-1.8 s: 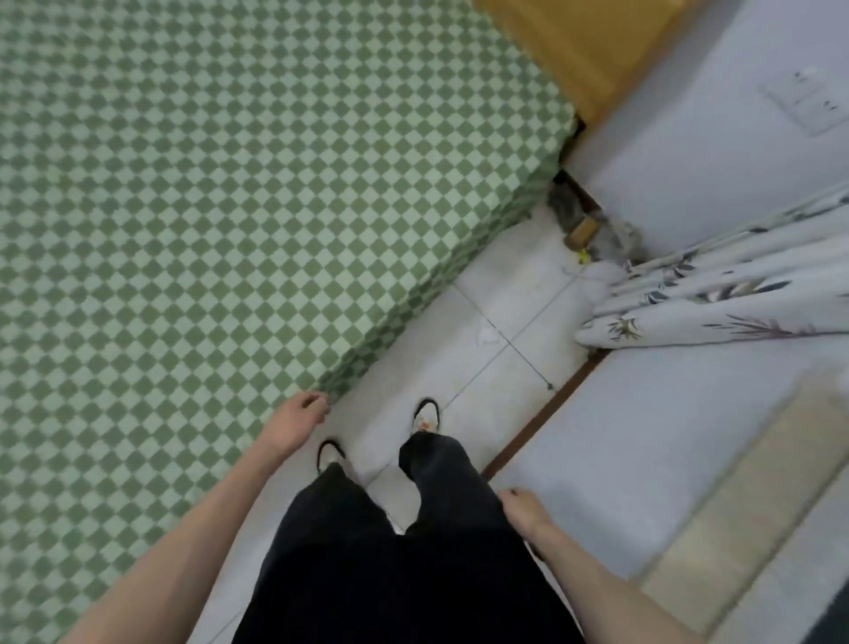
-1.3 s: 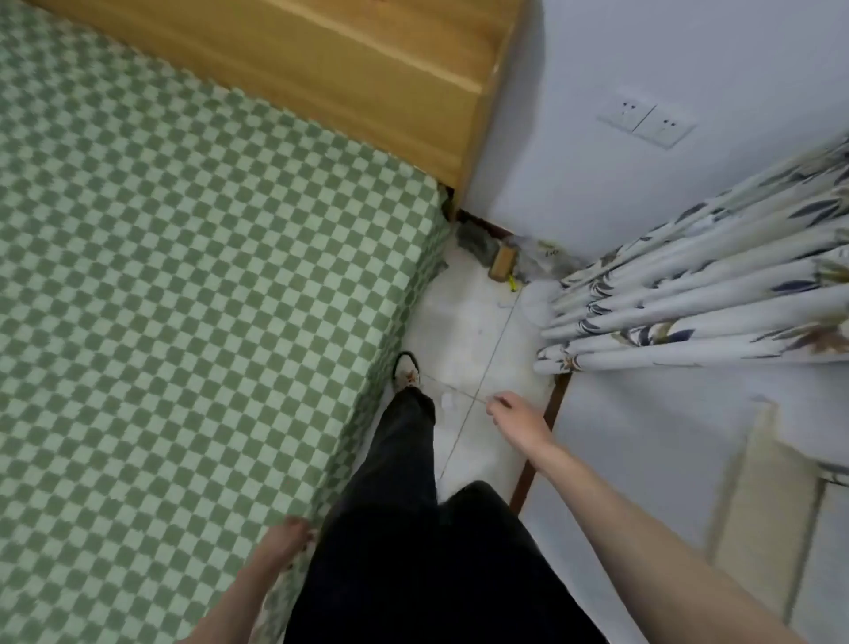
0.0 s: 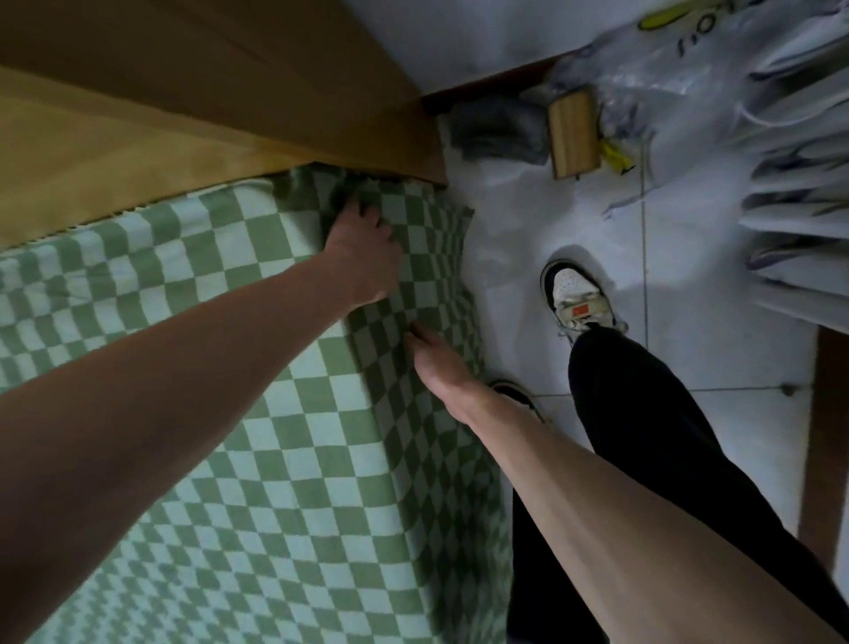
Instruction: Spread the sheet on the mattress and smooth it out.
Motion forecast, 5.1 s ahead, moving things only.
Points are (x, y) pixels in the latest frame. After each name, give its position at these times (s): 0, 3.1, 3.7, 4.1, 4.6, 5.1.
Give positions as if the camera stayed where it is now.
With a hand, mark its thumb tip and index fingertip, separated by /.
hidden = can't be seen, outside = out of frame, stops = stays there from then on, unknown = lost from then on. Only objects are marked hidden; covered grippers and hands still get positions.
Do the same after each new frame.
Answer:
green checkered bed sheet: (292, 438) (316, 479) (265, 504) stops
left hand: (390, 270)/(389, 235) (412, 249)/(417, 209) outside outside outside outside
right hand: (405, 330)/(404, 322) (500, 357)/(480, 374) outside unknown

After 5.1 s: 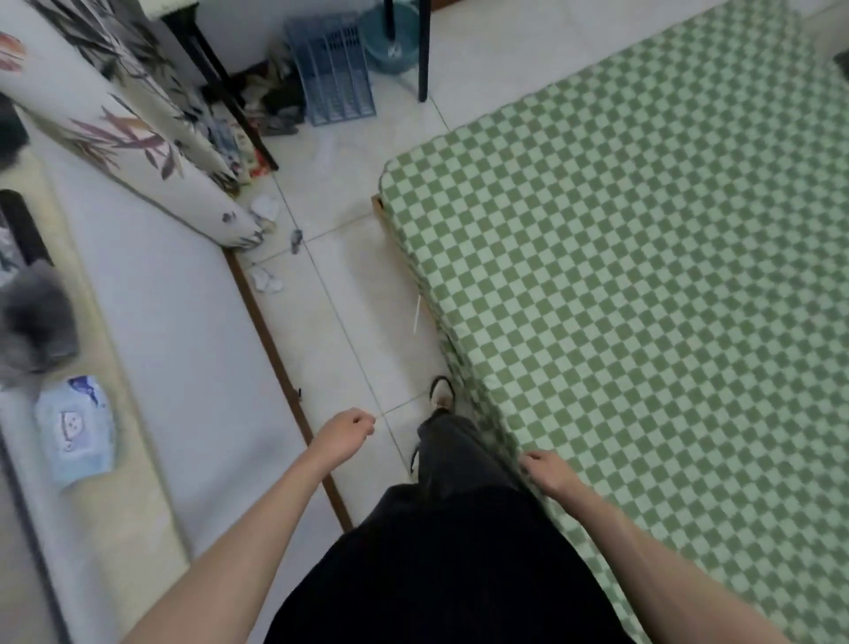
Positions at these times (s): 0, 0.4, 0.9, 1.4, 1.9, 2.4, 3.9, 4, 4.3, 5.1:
green checkered bed sheet: (663, 292) (663, 292) (663, 292) (663, 292) (663, 292) (663, 292) (796, 62) (794, 64) (804, 56) (814, 48)
left hand: (371, 423)/(375, 432) (274, 243)/(279, 258) (255, 24)/(255, 29) outside outside outside (742, 59)/(732, 68) (742, 60)/(733, 71) (768, 47)/(751, 61) (779, 37)/(749, 53)
right hand: (524, 463)/(521, 479) (451, 219)/(447, 234) (398, 29)/(394, 48) (495, 21)/(480, 37) outside outside (792, 12)/(783, 28) (792, 15)/(783, 28) (797, 11)/(787, 18) outside/(805, 2)

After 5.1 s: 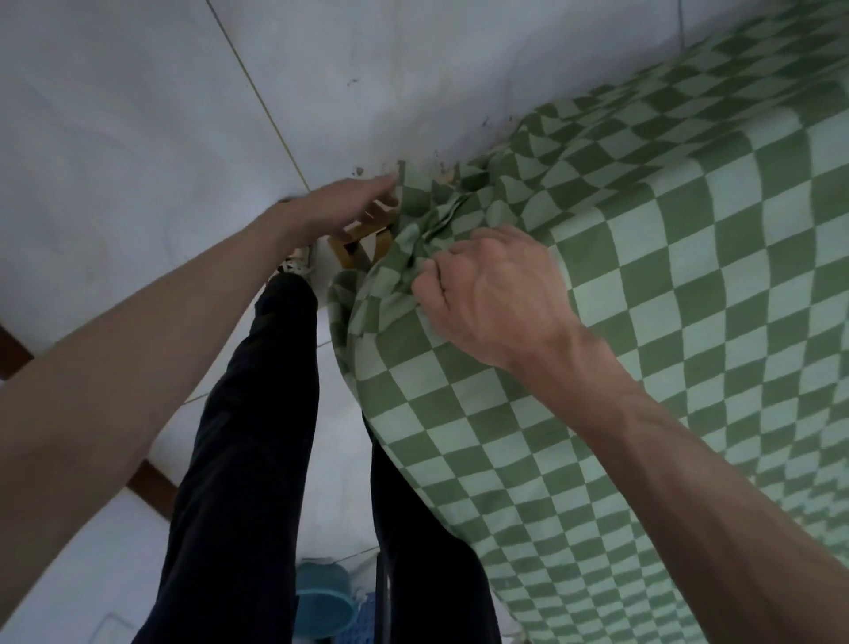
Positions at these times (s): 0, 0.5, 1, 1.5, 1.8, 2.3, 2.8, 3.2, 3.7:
green checkered bed sheet: (670, 332) (661, 316) (670, 334) stops
left hand: (401, 170)/(400, 209) (385, 163)/(390, 188) (72, 393)/(51, 422) unknown
right hand: (424, 252)/(463, 303) (423, 245)/(459, 294) (350, 254)/(392, 242) outside/(686, 628) unknown

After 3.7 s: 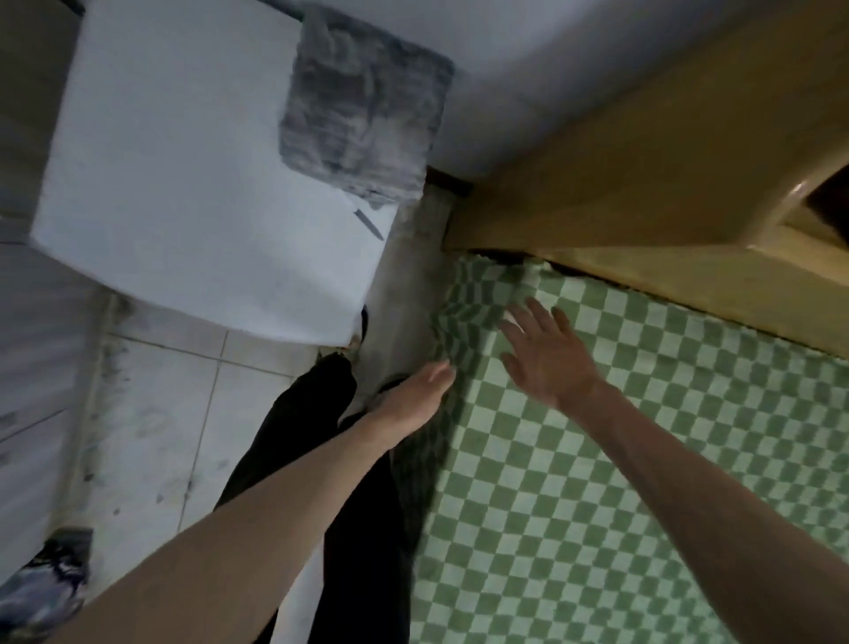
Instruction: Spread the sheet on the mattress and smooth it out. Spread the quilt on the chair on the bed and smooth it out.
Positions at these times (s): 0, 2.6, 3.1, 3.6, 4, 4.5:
green checkered bed sheet: (597, 491) (580, 447) outside stops
left hand: (458, 364)/(460, 363) (386, 388)/(387, 397) outside outside outside outside
right hand: (503, 352)/(502, 315) (514, 280)/(524, 267) outside outside outside outside

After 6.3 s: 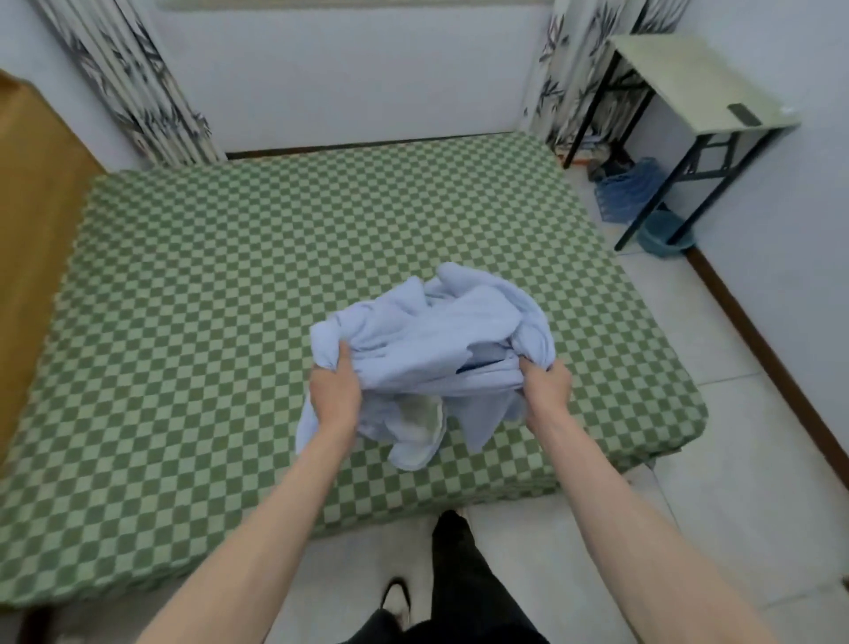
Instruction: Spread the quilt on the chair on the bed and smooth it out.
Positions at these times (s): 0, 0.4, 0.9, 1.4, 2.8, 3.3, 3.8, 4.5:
light blue quilt: (431, 352) (401, 302) (340, 209) (351, 269) (387, 326) (383, 328) (402, 336) (415, 291)
left hand: (340, 340)/(342, 347) (238, 209)/(232, 234) (112, 62)/(129, 85) (255, 331)/(259, 343) (307, 437)/(305, 455) (390, 441)/(394, 451) (340, 399)/(330, 424) (322, 254)/(317, 249)
right hand: (519, 360)/(521, 352) (547, 224)/(539, 222) (552, 147)/(552, 150) (407, 358)/(415, 360) (463, 457)/(464, 448) (423, 406)/(424, 411) (520, 384)/(550, 399) (572, 295)/(576, 307)

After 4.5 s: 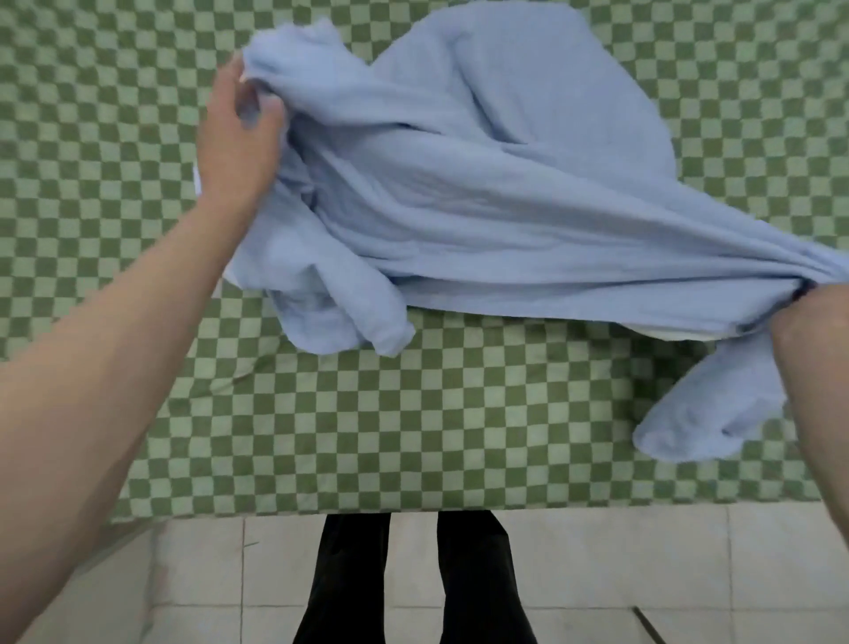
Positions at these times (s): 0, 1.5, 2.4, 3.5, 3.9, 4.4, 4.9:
light blue quilt: (478, 199) (487, 286) (398, 276) (314, 260) (278, 293) (264, 305) (254, 340)
left hand: (269, 101)/(262, 82) (249, 450)/(249, 446) (220, 235)/(227, 241) (168, 441)/(187, 438) (123, 497)/(129, 492) (131, 490)/(132, 500) (139, 500)/(138, 507)
right hand: (837, 293)/(804, 296) (559, 403)/(577, 405) outside (302, 498)/(312, 453) (320, 514)/(318, 510) (201, 398)/(203, 391) (127, 315)/(132, 308)

